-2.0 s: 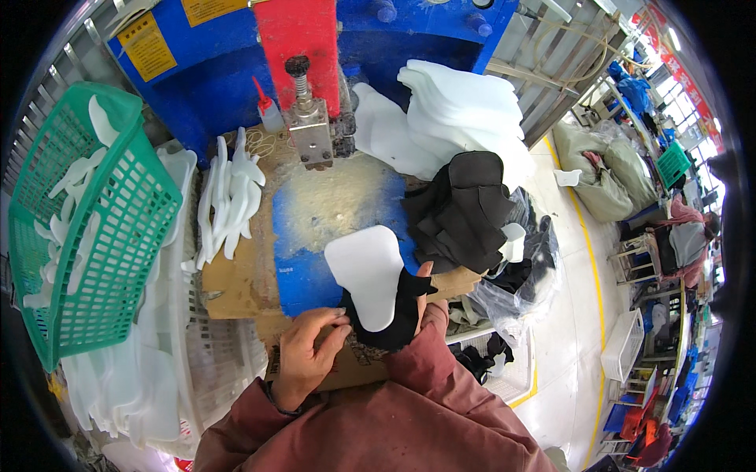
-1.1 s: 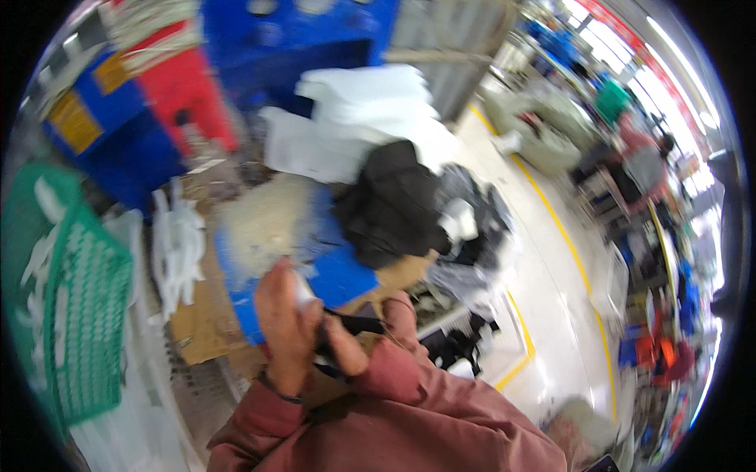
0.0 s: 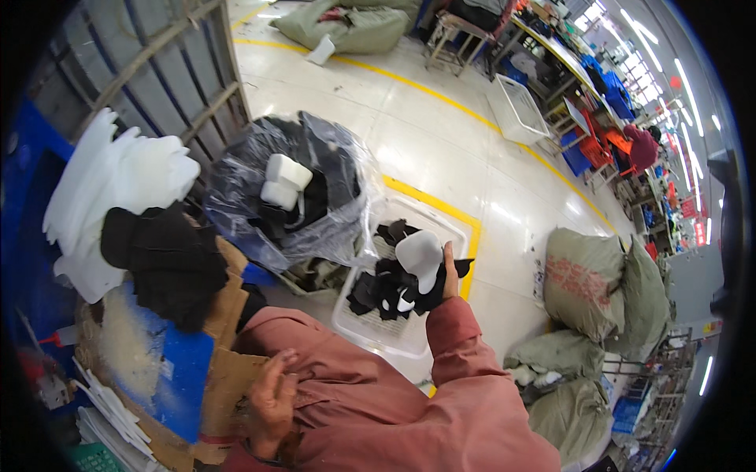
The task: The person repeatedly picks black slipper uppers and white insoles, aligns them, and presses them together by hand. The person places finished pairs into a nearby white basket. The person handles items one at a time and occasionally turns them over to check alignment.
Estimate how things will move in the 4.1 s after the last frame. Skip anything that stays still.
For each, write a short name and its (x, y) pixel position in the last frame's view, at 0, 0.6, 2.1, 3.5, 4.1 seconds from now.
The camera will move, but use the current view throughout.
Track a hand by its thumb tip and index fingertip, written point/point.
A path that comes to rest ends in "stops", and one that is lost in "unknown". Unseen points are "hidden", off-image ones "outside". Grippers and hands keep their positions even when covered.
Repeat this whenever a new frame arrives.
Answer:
black upper with white foam pad attached: (425, 265) (416, 293) hidden hidden hidden
stack of white foam pads: (285, 182) (285, 182) (290, 186) (256, 248) (147, 442)
left hand: (291, 379)/(286, 356) (304, 363)/(303, 347) (303, 360)/(299, 344) (296, 404)/(295, 388) outside
right hand: (449, 245)/(417, 246) (426, 272)/(412, 280) (306, 190)/(324, 188) (293, 255)/(262, 234) (151, 441)/(147, 422)

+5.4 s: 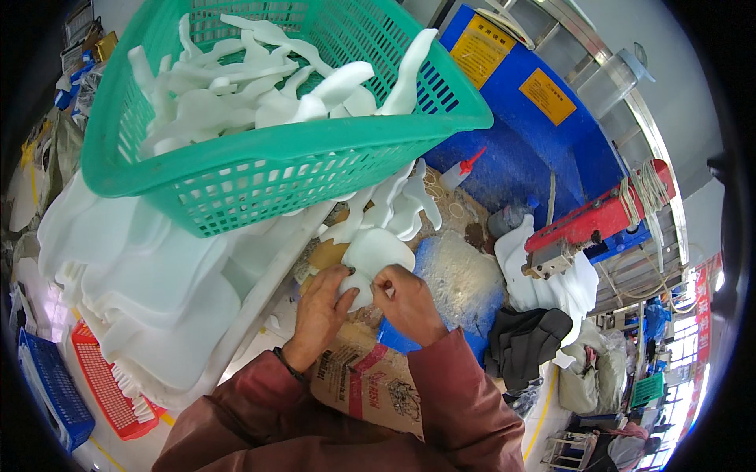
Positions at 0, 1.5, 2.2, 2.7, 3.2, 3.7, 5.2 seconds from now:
rubber band: hidden (305, 339) hidden hidden (408, 281) (408, 281) (391, 287)
left hand: (353, 291)/(347, 272) (305, 346)/(304, 342) (321, 351)/(328, 352) (306, 335)/(317, 313) (380, 268)/(392, 244) (435, 385)/(441, 368) (391, 401)/(399, 389)
right hand: (377, 288)/(379, 283) (368, 272)/(367, 265) (345, 363)/(333, 335) (420, 257)/(414, 234) (457, 357)/(458, 340) (513, 366)/(532, 358) (390, 293)/(391, 292)

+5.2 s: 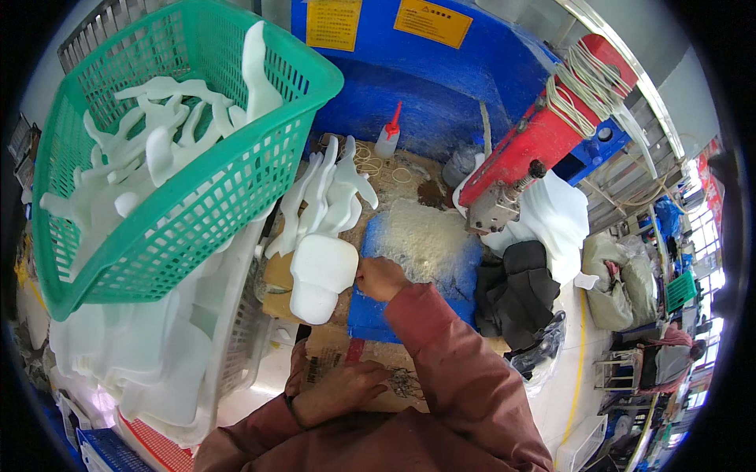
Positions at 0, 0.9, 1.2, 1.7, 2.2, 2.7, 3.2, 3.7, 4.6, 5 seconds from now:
rubber band: (358, 276) (372, 264) (361, 324) (402, 176) stops
black fabric slipper upper: (528, 281) (528, 281) (528, 281) (528, 281) (528, 281) (514, 278) (546, 293) (490, 341) (464, 326) (447, 315)
left hand: (382, 391)/(388, 377) (378, 393)/(382, 381) (374, 391)/(382, 382) (374, 388)/(380, 380) (390, 397)/(395, 383) (394, 398)/(396, 379) (399, 383)/(406, 363) (474, 382)/(480, 323) (432, 348)/(472, 337) (435, 357)/(460, 345)
right hand: (360, 281)/(363, 279) (381, 263)/(382, 256) (377, 347)/(376, 341) (386, 212)/(384, 188) (527, 318)/(539, 306) (508, 312)/(519, 296) (546, 315)/(546, 305) (486, 355)/(470, 334) (469, 352)/(458, 333) (483, 310)/(433, 283)

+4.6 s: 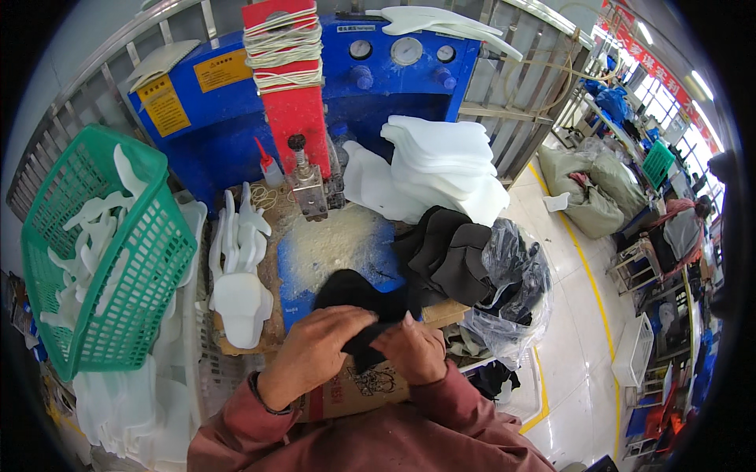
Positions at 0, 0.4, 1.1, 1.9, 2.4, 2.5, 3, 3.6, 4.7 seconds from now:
black fabric slipper upper: (364, 307) (354, 302) (342, 269) (338, 268) (337, 245) (339, 244) (351, 240) (322, 241) (341, 270)
left hand: (336, 337)/(367, 314) (353, 345)/(370, 325) (365, 329)/(370, 309) (356, 322)/(363, 307) (353, 300)/(361, 277) (355, 297)/(363, 274) (365, 288)/(371, 270) (336, 288)/(344, 269) (357, 337)/(367, 312)
right hand: (387, 329)/(373, 314) (399, 282)/(340, 278) (396, 249)/(341, 244) (387, 246)/(332, 236) (389, 219)/(335, 209) (394, 215)/(341, 201) (398, 210)/(350, 189) (358, 209)/(318, 202) (390, 244)/(334, 247)

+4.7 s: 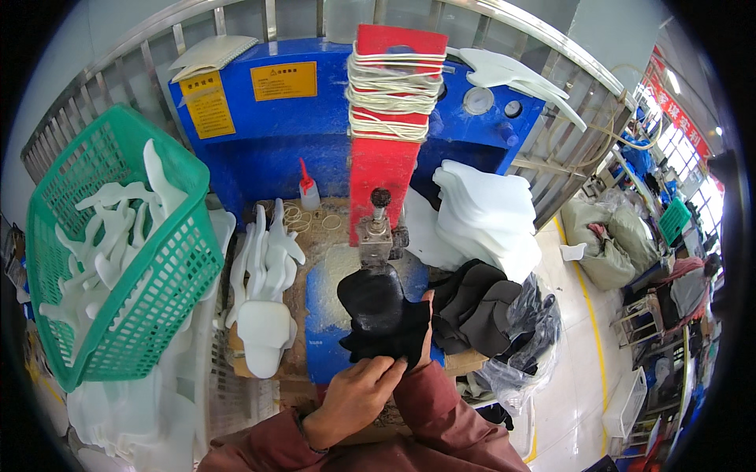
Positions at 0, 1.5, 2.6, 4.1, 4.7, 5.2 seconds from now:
black fabric slipper upper: (382, 316) (393, 310) (372, 299) (385, 315) (381, 341) (384, 348)
white foam insole pad: hidden hidden (268, 333) (268, 333) (264, 339) (370, 380)
left hand: (388, 382)/(402, 361) (390, 372)/(406, 355) (251, 343)/(252, 327) (258, 318)/(258, 303) (253, 315)/(253, 308) (330, 351)/(332, 339)
right hand: (429, 293)/(373, 289) (440, 288)/(383, 281) (422, 260)/(369, 247) (437, 281)/(384, 265) (424, 313)/(372, 304) (409, 330)/(359, 330)

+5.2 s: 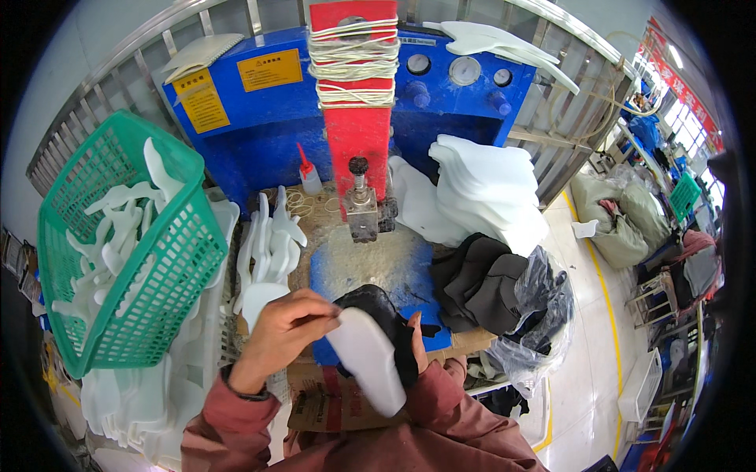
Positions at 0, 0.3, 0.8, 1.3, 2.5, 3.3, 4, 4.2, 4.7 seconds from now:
black fabric slipper upper: (387, 327) (395, 337) (394, 340) (388, 340) (414, 346) (402, 346) (391, 347) (389, 345) (398, 342)
white foam insole pad: (367, 356) (373, 333) (370, 332) (366, 332) (394, 319) (380, 325) (371, 320) (368, 319) (382, 318)
left hand: (328, 328)/(330, 316) (347, 312)/(347, 302) (346, 307)/(344, 295) (345, 304)/(342, 291) (366, 329)/(361, 313) (358, 324)/(353, 328) (339, 323)/(341, 316) (338, 323)/(341, 316) (385, 329)/(365, 289)
right hand: (412, 307)/(363, 310) (410, 312)/(365, 313) (403, 317)/(365, 318) (399, 320)/(365, 315) (442, 313)/(391, 297) (418, 316)/(380, 312) (436, 328)/(399, 324) (428, 318)/(391, 314) (410, 315)/(373, 310)

